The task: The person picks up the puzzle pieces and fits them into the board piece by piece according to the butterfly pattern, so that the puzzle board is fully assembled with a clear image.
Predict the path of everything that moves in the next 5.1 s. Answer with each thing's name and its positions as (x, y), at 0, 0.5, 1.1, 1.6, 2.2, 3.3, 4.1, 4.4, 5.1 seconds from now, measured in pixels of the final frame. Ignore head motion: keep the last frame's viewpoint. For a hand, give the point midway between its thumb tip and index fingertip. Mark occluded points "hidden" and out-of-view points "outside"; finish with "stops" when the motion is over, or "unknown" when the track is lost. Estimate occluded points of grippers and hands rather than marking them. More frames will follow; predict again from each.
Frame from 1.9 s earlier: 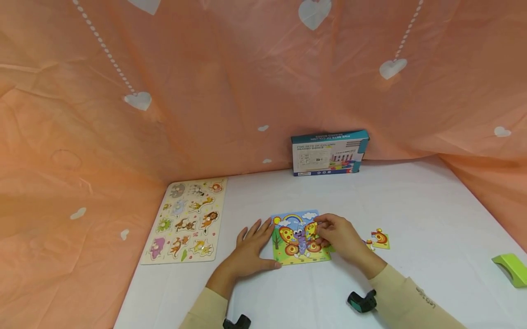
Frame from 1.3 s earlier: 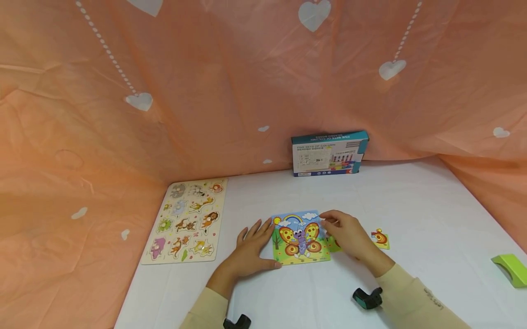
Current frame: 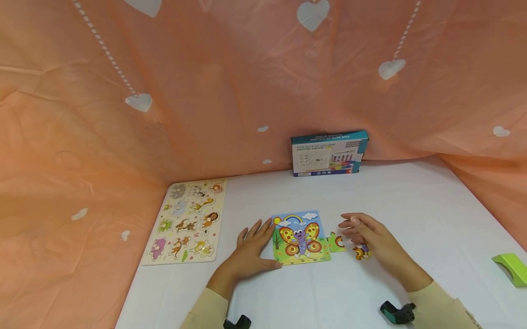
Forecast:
green puzzle piece with wing edge: (335, 243) (335, 243) (335, 243) (336, 242) (331, 242) (297, 250) (286, 250) stops
right hand: (344, 218) (362, 216) (333, 240) (332, 242) (330, 238) (296, 247) (287, 250) (286, 249) (283, 246)

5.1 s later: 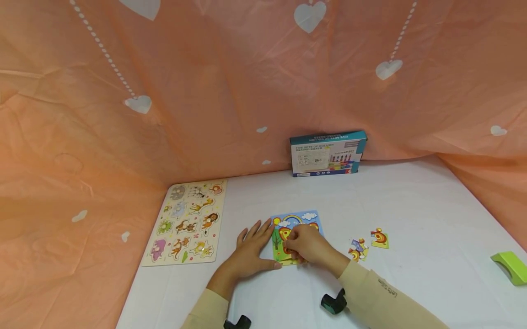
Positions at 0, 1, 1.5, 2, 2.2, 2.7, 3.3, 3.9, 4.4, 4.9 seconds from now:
orange wing puzzle piece: (380, 239) (380, 239) (380, 239) (380, 239) (380, 239) (380, 237) (367, 236) (327, 245) (317, 245) (316, 245)
right hand: (282, 246) (285, 257) (317, 247) (377, 221) (384, 220) (377, 237) (364, 228) (328, 239) (317, 239) (318, 238)

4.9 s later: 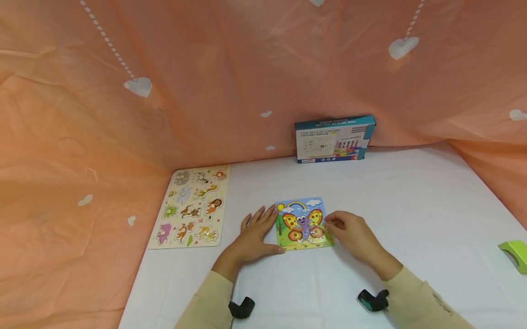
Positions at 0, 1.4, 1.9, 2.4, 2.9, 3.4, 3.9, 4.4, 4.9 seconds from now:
purple butterfly body puzzle piece: (363, 236) (363, 236) (363, 236) (363, 236) (362, 236) (363, 237) (350, 237) (320, 237) (305, 234)
right hand: (321, 226) (340, 223) (375, 211) (361, 229) (358, 241) (355, 238) (347, 231) (320, 231) (308, 231)

